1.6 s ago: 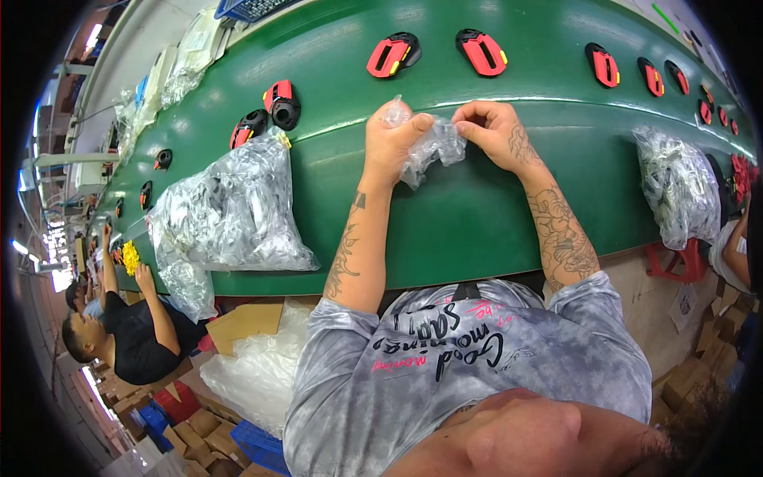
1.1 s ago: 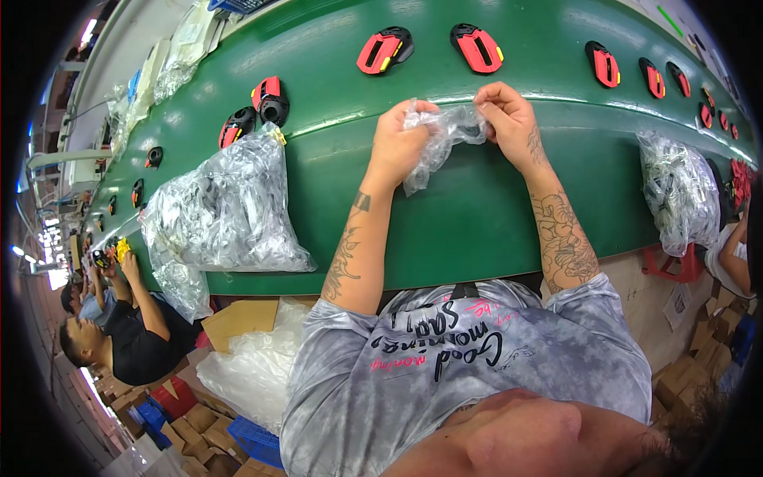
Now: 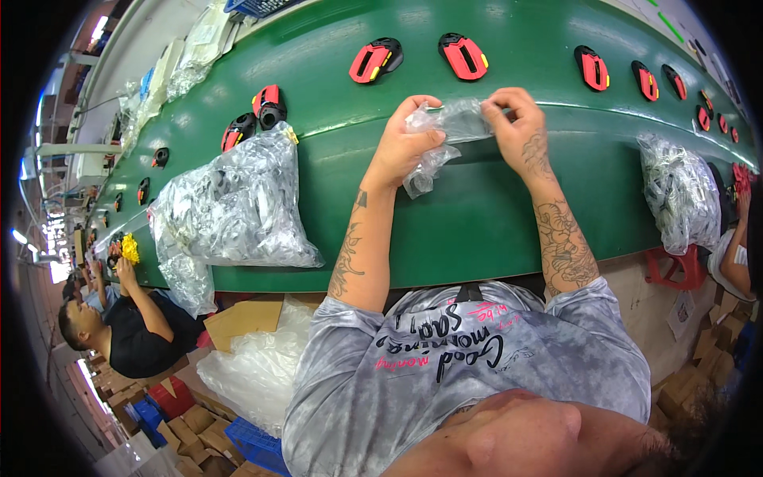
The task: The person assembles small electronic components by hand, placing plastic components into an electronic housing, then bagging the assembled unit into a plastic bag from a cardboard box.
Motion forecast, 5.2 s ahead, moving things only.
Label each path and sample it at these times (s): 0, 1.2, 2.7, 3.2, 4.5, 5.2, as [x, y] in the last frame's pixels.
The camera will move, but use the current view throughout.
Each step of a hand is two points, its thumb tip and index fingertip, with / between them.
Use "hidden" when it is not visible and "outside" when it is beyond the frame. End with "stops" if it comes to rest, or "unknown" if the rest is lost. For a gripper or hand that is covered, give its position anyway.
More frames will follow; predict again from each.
crumpled wad of clear plastic bags: [426, 161] [431, 139] [436, 156] [436, 156] [301, 195] hidden
small black plastic insert: [503, 112] [479, 101] hidden hidden hidden hidden
red and black mouse housing: [376, 61] [447, 105] [456, 117] [461, 121] [275, 66] [275, 66]
left hand: [443, 134]/[438, 107] [445, 130]/[419, 98] [446, 127]/[442, 116] [438, 132]/[441, 119] [292, 193]/[299, 179] [222, 181]/[216, 172]
right hand: [479, 110]/[483, 106] [488, 108]/[493, 96] [467, 120]/[486, 103] [467, 121]/[475, 90] [471, 127]/[472, 119] [406, 167]/[391, 153]

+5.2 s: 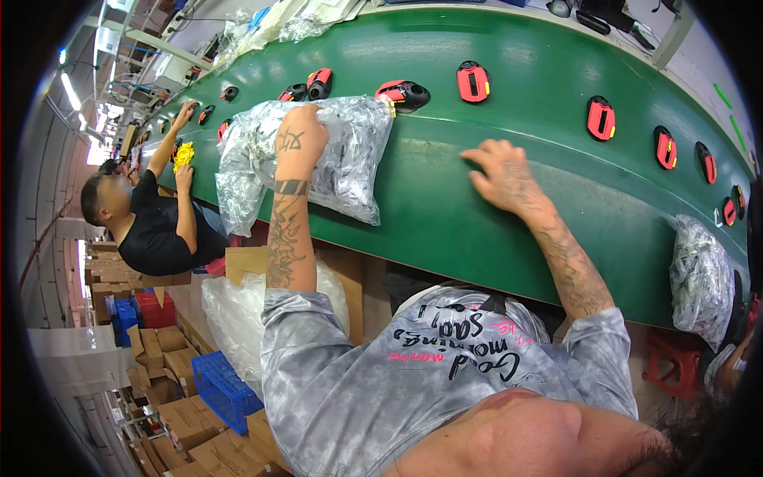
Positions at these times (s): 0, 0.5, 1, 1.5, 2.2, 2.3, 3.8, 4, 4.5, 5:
crumpled wad of clear plastic bags: hidden hidden [488, 159] [474, 163] [482, 158] [484, 162] [501, 166] [495, 172] [476, 144] [523, 91]
small clear plastic bag: hidden hidden [510, 134] [516, 150] [544, 149] [555, 145] [600, 139] [528, 141] hidden hidden
small black plastic insert: hidden hidden hidden [526, 156] [552, 151] [566, 150] [570, 148] [570, 148] [561, 146] [568, 134]
red and black mouse housing: [600, 119] [600, 119] [600, 119] [600, 119] [600, 119] [600, 119] [600, 119] [600, 119] [600, 119] [547, 93]
left hand: [316, 121]/[313, 111] [303, 140]/[301, 120] [508, 137]/[507, 125] [485, 117]/[492, 112] [499, 124]/[499, 106] [500, 123]/[498, 107] [515, 157]/[520, 126] [514, 150]/[520, 137] [482, 126]/[488, 117] [544, 108]/[510, 91]
right hand: [479, 172]/[470, 156] [404, 116]/[402, 99] [513, 138]/[507, 135] [540, 149]/[541, 158] [594, 147]/[590, 153] [597, 149]/[593, 155] [610, 157]/[608, 163] [513, 180]/[516, 174] [555, 153]/[567, 143] [562, 146]/[578, 126]

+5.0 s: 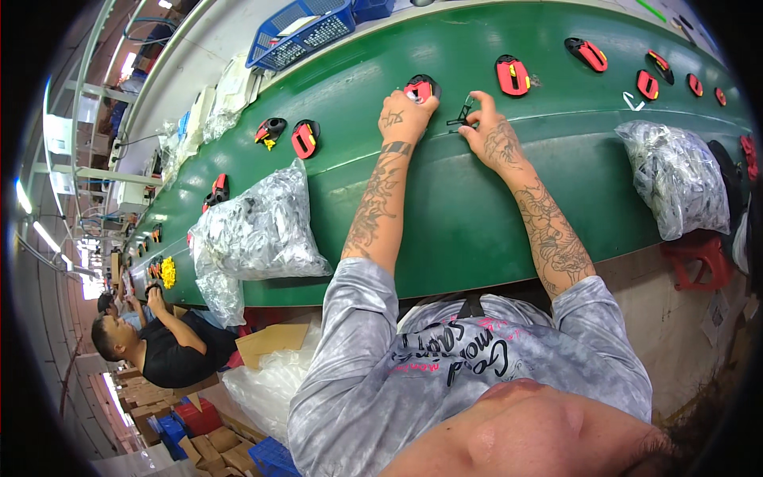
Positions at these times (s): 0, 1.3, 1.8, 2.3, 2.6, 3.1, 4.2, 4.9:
crumpled wad of clear plastic bags: [412, 97] [418, 180] [425, 181] [426, 182] [427, 180] [435, 177] [413, 148] hidden
small black plastic insert: [463, 116] [442, 146] [438, 141] [437, 139] hidden hidden hidden hidden
red and black mouse housing: [421, 91] [414, 141] [420, 139] [417, 139] [421, 133] [432, 135] [455, 135] [357, 126]
left hand: [437, 102]/[403, 103] [430, 157]/[433, 131] [427, 152]/[432, 132] [427, 150]/[430, 130] [424, 146]/[419, 127] [438, 153]/[432, 133] [411, 145]/[403, 118] [410, 153]/[415, 145]
right hand: [467, 128]/[474, 101] [453, 144]/[458, 141] [453, 135]/[459, 130] [452, 136]/[461, 126] [442, 140]/[464, 104] [438, 151]/[459, 109] [466, 122]/[473, 100] [279, 216]/[270, 215]

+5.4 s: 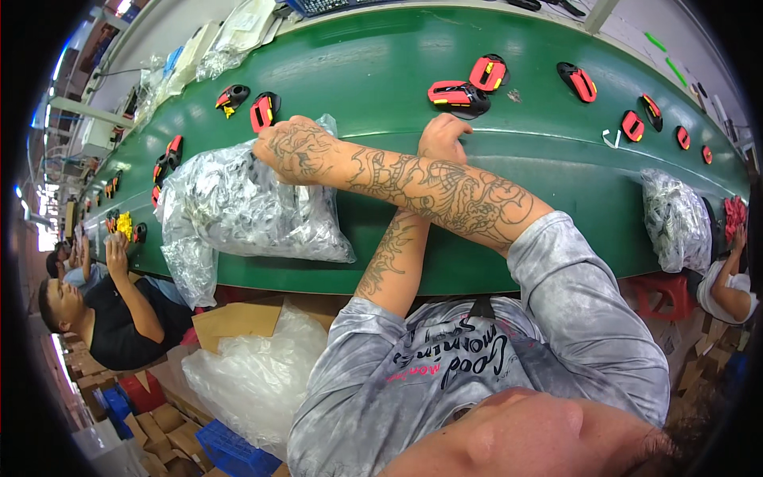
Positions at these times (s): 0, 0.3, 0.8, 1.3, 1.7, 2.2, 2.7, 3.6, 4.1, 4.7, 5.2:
crumpled wad of clear plastic bags: hidden hidden hidden [454, 172] [469, 177] [486, 195] [485, 197] [496, 174] [486, 160] [482, 193] [454, 183]
small clear plastic bag: hidden hidden [263, 151] [466, 110] [496, 132] [500, 152] [510, 162] [509, 155] [506, 151] [513, 139] [492, 132]
small black plastic insert: hidden hidden hidden [482, 108] [509, 138] hidden hidden [513, 160] [510, 154] [520, 148] [528, 117]
left hand: [456, 139]/[469, 130] [454, 135]/[467, 127] [452, 127]/[461, 122] [471, 127]/[467, 115] [478, 134]/[477, 139] [509, 173]/[495, 169] [503, 166]/[490, 169] [508, 185]/[493, 163] [486, 162]/[492, 142] [507, 164]/[501, 162] [463, 155]/[466, 137]
right hand: [279, 161]/[278, 158] [281, 166]/[280, 166] [256, 130]/[254, 129] [492, 98]/[477, 82] [526, 129]/[517, 121] [507, 153]/[509, 137] [525, 148]/[528, 148] [524, 161]/[520, 145] [512, 159]/[511, 162] [530, 127]/[517, 127] [528, 114]/[519, 109]

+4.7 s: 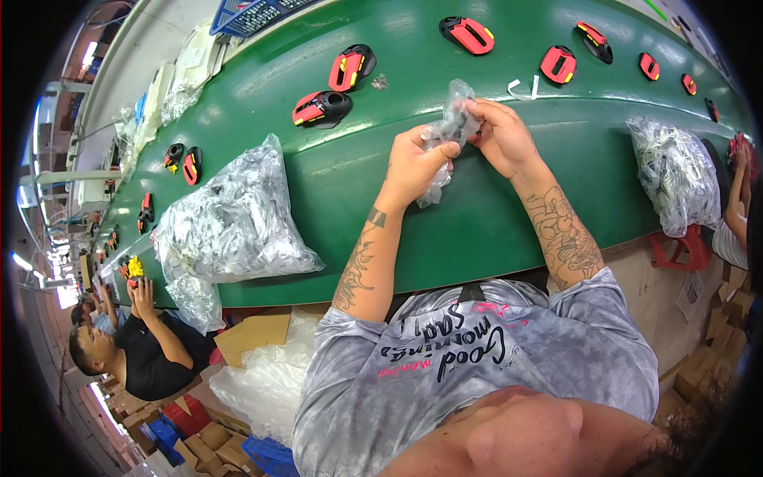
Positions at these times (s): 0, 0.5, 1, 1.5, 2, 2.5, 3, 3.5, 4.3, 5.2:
crumpled wad of clear plastic bags: [434, 179] [405, 174] [361, 141] [311, 120] [373, 109] [436, 183] [434, 171] [436, 157] [422, 176] [442, 170]
small clear plastic bag: [457, 114] [433, 112] hidden hidden hidden hidden hidden hidden hidden hidden
small black plastic insert: [467, 122] [469, 86] [496, 78] [474, 76] [468, 87] [485, 96] [483, 97] [499, 103] [471, 114] hidden
red and black mouse housing: [352, 67] [352, 67] [352, 67] [327, 75] [384, 62] [455, 122] [458, 115] [459, 132] [459, 134] [459, 120]
left hand: [454, 142]/[451, 141] [409, 143]/[410, 122] [366, 125]/[361, 120] [336, 97]/[304, 93] [387, 85]/[363, 65] [451, 134]/[455, 120] [451, 137]/[453, 124] [425, 141]/[445, 113] [448, 156]/[450, 121] [448, 131]/[448, 116]
right hand: [473, 97]/[459, 100] [468, 82]/[457, 80] [494, 69]/[480, 65] [482, 85]/[477, 75] [484, 99]/[477, 72] [476, 111]/[473, 87] [482, 104]/[482, 83] [516, 88]/[508, 65] [482, 105]/[482, 86] [466, 111]/[484, 82]

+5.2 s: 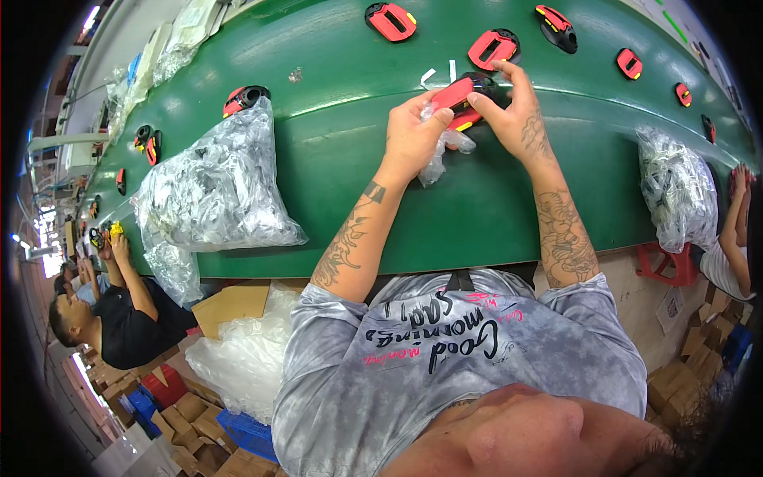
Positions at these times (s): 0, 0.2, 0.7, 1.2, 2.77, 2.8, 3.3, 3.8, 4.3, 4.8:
crumpled wad of clear plastic bags: [440, 150] [446, 151] [446, 150] [447, 145] [191, 177] [193, 177] [230, 176] [283, 176] [412, 140] [434, 152]
red and black mouse housing: [463, 101] [465, 101] [467, 103] [465, 102] [317, 77] stops
small clear plastic bag: hidden hidden hidden hidden hidden hidden hidden [261, 98] [447, 93] [461, 102]
left hand: [451, 111]/[453, 95] [455, 114]/[456, 95] [453, 111]/[453, 95] [444, 110]/[440, 95] [217, 167]/[213, 149] [203, 180]/[200, 164] [231, 163]/[229, 159] [271, 137]/[265, 134] [409, 104]/[403, 76] [446, 106]/[448, 107]
right hand: [473, 92]/[495, 65] [465, 96]/[481, 65] [480, 98]/[482, 64] [473, 88]/[474, 63] [490, 75]/[492, 65] [486, 76]/[488, 66] [484, 83]/[485, 76] [482, 84]/[481, 79] [468, 93]/[471, 111] [489, 84]/[484, 98]

